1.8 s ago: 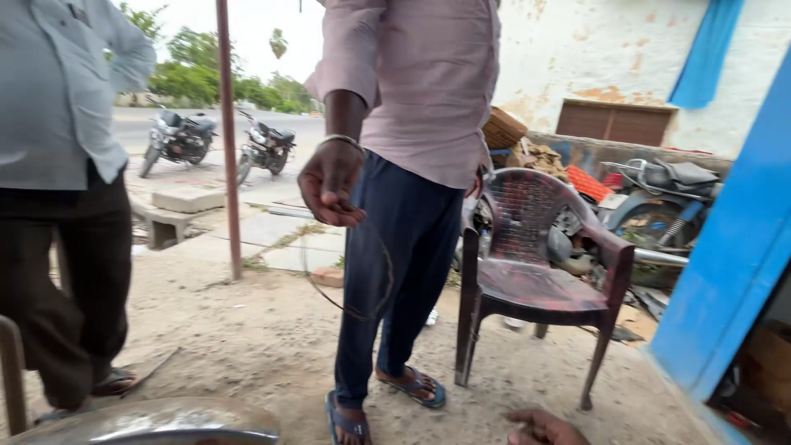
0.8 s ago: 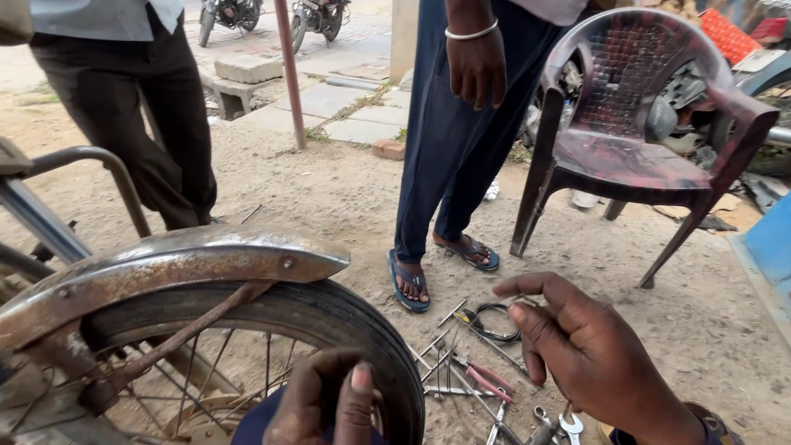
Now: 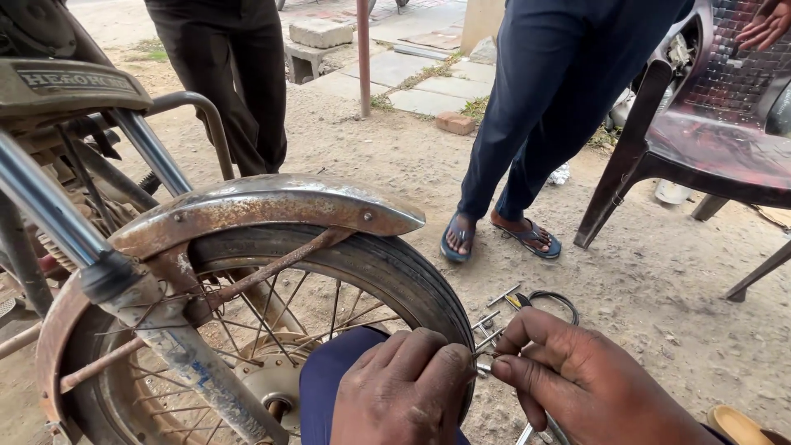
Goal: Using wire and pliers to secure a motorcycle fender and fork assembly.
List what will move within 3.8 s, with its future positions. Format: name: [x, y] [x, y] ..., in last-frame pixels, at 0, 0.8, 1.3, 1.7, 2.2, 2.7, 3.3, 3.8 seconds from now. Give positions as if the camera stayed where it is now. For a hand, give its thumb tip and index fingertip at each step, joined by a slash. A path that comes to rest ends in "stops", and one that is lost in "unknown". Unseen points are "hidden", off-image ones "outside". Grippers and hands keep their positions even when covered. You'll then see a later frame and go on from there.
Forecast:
thin metal wire: [482, 367] [480, 374] [472, 366] [445, 345] [459, 372] [451, 325] [456, 332] [444, 373]
left hand: [468, 373]/[462, 360] [467, 378]/[454, 393] [442, 361]/[439, 390] [376, 312]/[399, 312] [434, 352]/[442, 371] [452, 375]/[441, 351] [415, 376]/[418, 356] [409, 357]/[412, 386]
right hand: [496, 366]/[502, 363] [500, 404]/[499, 394] [519, 384]/[497, 370] [495, 340]/[478, 329] [491, 354]/[476, 349] [490, 329]/[479, 318] [488, 338]/[476, 329] [485, 389]/[467, 353]

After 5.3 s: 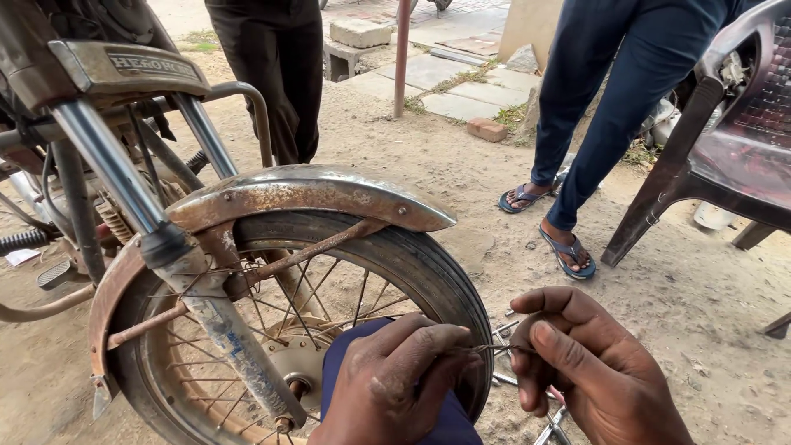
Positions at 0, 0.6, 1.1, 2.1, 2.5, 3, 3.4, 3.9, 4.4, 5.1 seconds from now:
thin metal wire: [494, 350] [480, 325] [491, 344] [496, 324] [486, 332] [480, 341] [479, 336] [469, 345] [469, 344] [481, 337]
left hand: [471, 364]/[464, 337] [421, 368]/[453, 315] [464, 353]/[475, 328] [465, 350]/[477, 320] [469, 343]/[465, 352] [472, 353]/[443, 369] [467, 344]/[449, 346] [465, 345]/[441, 345] [468, 351]/[437, 351] [459, 340]/[445, 354]
right hand: [546, 324]/[523, 314] [528, 355]/[523, 314] [513, 370]/[509, 329] [516, 353]/[504, 338] [516, 356]/[507, 339] [506, 369]/[496, 345] [512, 360]/[501, 338] [503, 371]/[497, 353] [506, 371]/[499, 352] [515, 361]/[510, 344]

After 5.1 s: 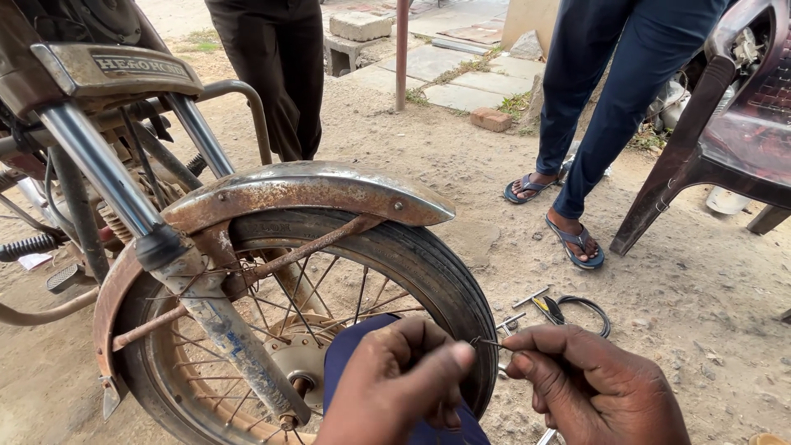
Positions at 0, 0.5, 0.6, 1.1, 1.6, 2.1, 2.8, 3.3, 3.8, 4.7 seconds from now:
thin metal wire: [484, 342] [468, 365] [468, 364] [495, 341] [487, 343] [486, 342] [494, 335] [498, 321] [488, 348] [505, 337]
left hand: [461, 349]/[447, 362] [448, 338]/[465, 368] [449, 344]/[463, 359] [504, 377]/[501, 375] [496, 365]/[473, 351] [451, 346]/[471, 376] [449, 330]/[469, 332] [501, 388]/[513, 366] [486, 359]/[455, 365] [466, 352]/[471, 338]
right hand: [522, 365]/[515, 348] [506, 371]/[498, 357] [501, 370]/[496, 359] [525, 341]/[513, 329] [524, 349]/[520, 339] [545, 340]/[533, 333] [524, 339]/[522, 336] [533, 316]/[527, 320] [525, 341]/[519, 339] [531, 316]/[530, 316]

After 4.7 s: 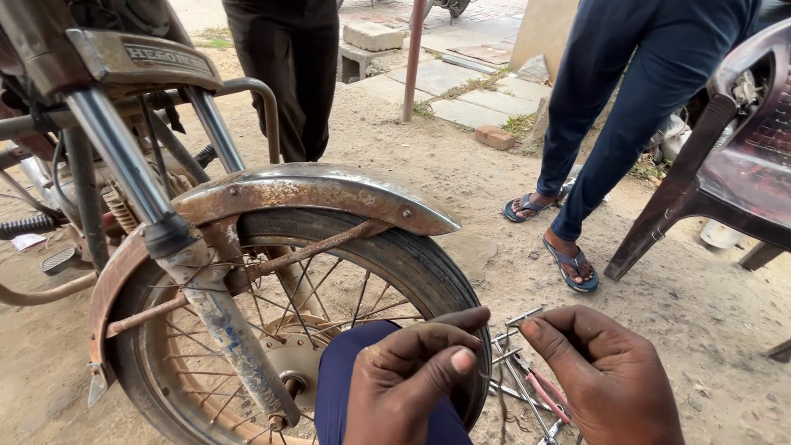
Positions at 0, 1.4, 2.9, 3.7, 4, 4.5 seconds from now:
thin metal wire: [506, 346] [485, 349] [497, 314] [453, 322] [474, 319] [474, 320]
left hand: [468, 357]/[473, 345] [488, 376]/[489, 378] [423, 317]/[436, 325] [422, 317]/[450, 341] [435, 350]/[446, 341] [444, 335]/[439, 337]
right hand: [531, 328]/[529, 328] [515, 342]/[507, 343] [553, 311]/[536, 311] [505, 349]/[498, 336] [524, 331]/[516, 323] [516, 344]/[514, 332]

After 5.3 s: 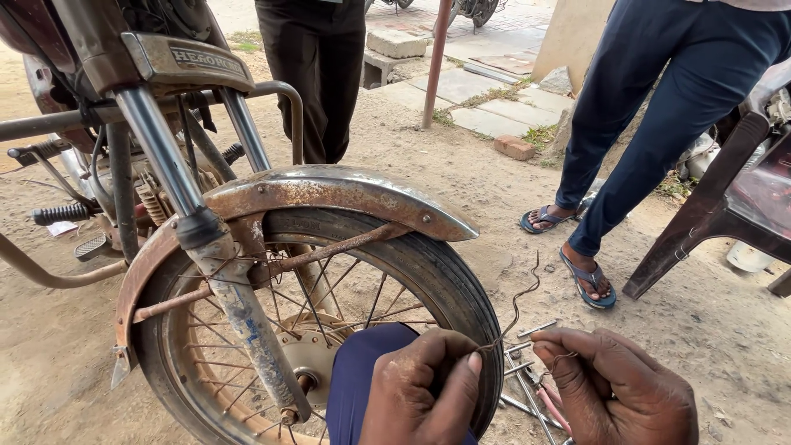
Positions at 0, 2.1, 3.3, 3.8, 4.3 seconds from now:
thin metal wire: [504, 336] outside [302, 311] [364, 363] [412, 404]
left hand: [468, 354]/[471, 355] outside outside unknown
right hand: [550, 357]/[551, 341] [476, 269]/[457, 257] [451, 192]/[446, 186] unknown

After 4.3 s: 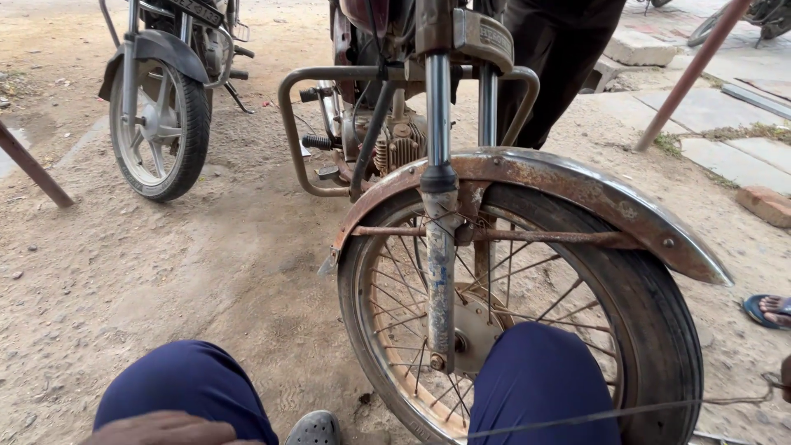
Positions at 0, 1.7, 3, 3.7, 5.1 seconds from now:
thin metal wire: [569, 420] [506, 392] [477, 281] [476, 259] [477, 245]
left hand: outside/[212, 421] [243, 432]/[260, 417] [423, 237]/[424, 259] [424, 234]/[443, 243] [417, 231]/[429, 240]
right hand: [770, 375]/[766, 375] [715, 298]/[707, 289] [547, 320]/[552, 331] [524, 239]/[505, 245] [527, 237]/[509, 247]

